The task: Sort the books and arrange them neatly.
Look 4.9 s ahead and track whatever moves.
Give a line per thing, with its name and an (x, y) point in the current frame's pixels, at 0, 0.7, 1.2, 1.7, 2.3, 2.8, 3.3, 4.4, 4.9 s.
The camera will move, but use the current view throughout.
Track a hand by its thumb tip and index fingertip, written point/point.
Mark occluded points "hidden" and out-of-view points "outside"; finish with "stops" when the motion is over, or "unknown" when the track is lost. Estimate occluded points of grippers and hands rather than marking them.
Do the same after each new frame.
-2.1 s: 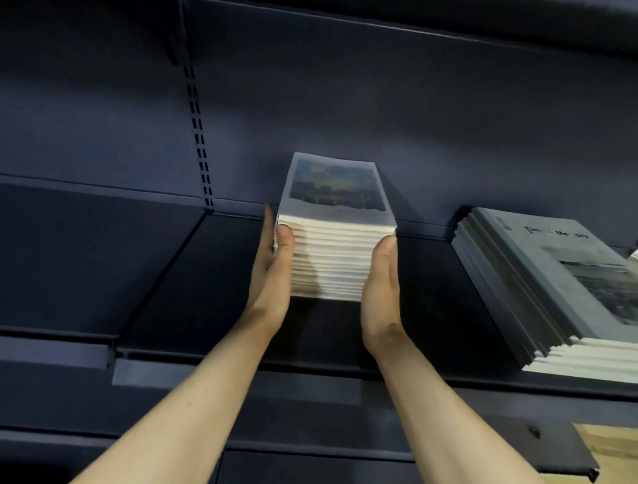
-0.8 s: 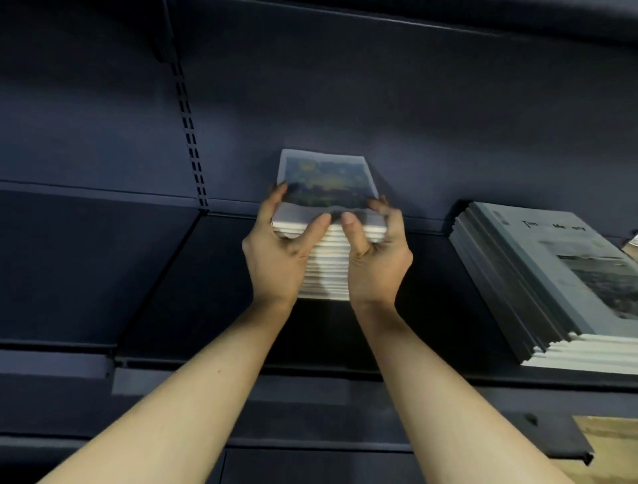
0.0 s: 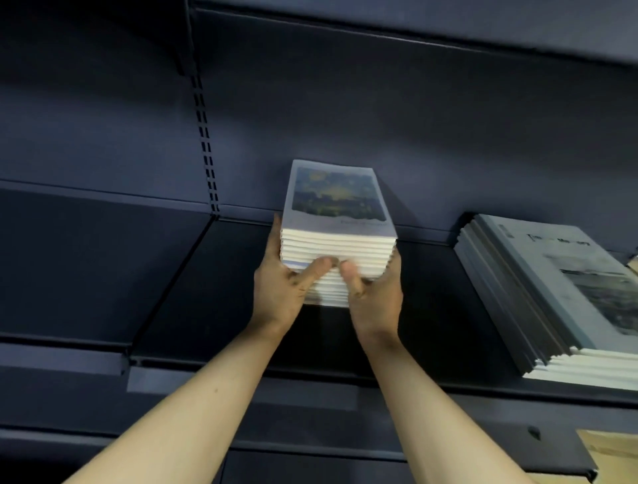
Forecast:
stack of small books with blue painting covers: (336, 228) (333, 228) (322, 221) (320, 219) (327, 220) (345, 225) (337, 224) (327, 229) (327, 229)
left hand: (334, 260)/(297, 222) (327, 290)/(286, 224) (256, 208)/(288, 215) (285, 229)/(286, 219) (283, 190)/(290, 188) (302, 202)/(318, 210) (291, 200)/(310, 209) (403, 331)/(354, 257) (586, 407)/(540, 303)
right hand: (339, 261)/(372, 241) (325, 288)/(404, 236) (279, 258)/(317, 214) (285, 258)/(321, 216) (287, 272)/(304, 212) (289, 253)/(303, 206) (290, 253)/(306, 209) (457, 324)/(468, 273) outside

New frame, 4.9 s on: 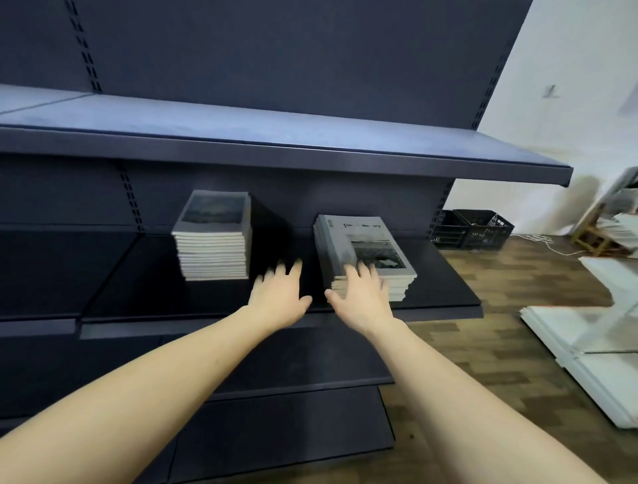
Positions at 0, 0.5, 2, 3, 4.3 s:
stack of gray Time Memory books: (364, 256) (360, 257) (351, 250) stops
left hand: (310, 295)/(297, 255) (352, 301)/(346, 249) (360, 268)/(326, 237) (346, 257)/(320, 244) (349, 283)/(329, 257)
right hand: (329, 286)/(345, 264) (368, 299)/(385, 257) (367, 273)/(394, 246) (386, 259)/(394, 248) (376, 270)/(390, 258)

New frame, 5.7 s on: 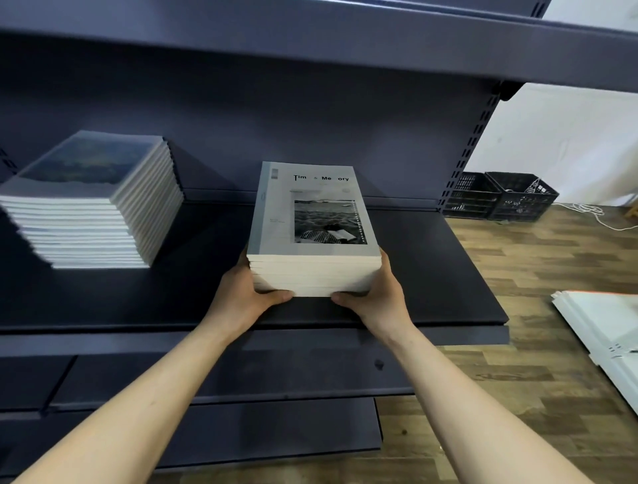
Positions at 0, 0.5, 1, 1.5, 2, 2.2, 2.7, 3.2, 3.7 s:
stack of gray Time Memory books: (313, 229) (314, 228) (315, 227) (312, 225) (305, 227) (298, 226) (284, 222) stops
left hand: (293, 297)/(270, 254) (301, 296)/(265, 234) (304, 255)/(256, 218) (287, 244)/(251, 215) (278, 299)/(249, 234) (265, 316)/(241, 232) (252, 294)/(257, 252) (237, 282)/(258, 257) (228, 264)/(249, 248)
right hand: (334, 300)/(364, 244) (324, 296)/(383, 231) (343, 252)/(373, 234) (333, 248)/(372, 236) (321, 252)/(356, 228) (239, 252)/(265, 211) (256, 250)/(275, 227) (257, 251)/(270, 228) (245, 251)/(279, 224)

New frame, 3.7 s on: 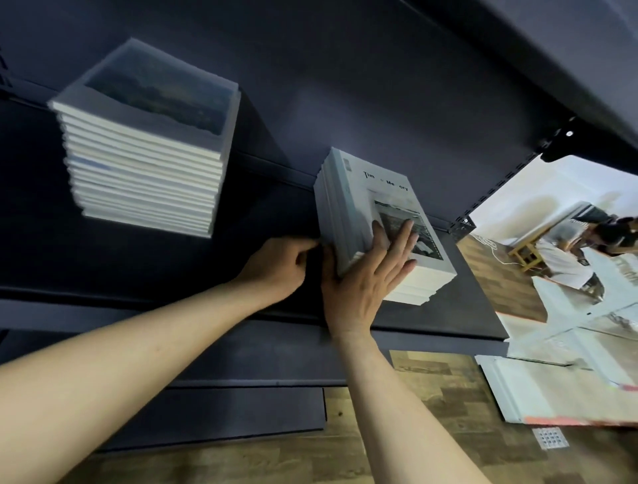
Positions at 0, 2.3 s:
left hand: (303, 253)/(322, 240) (337, 249)/(330, 227)
right hand: (329, 244)/(376, 226) (328, 259)/(374, 230)

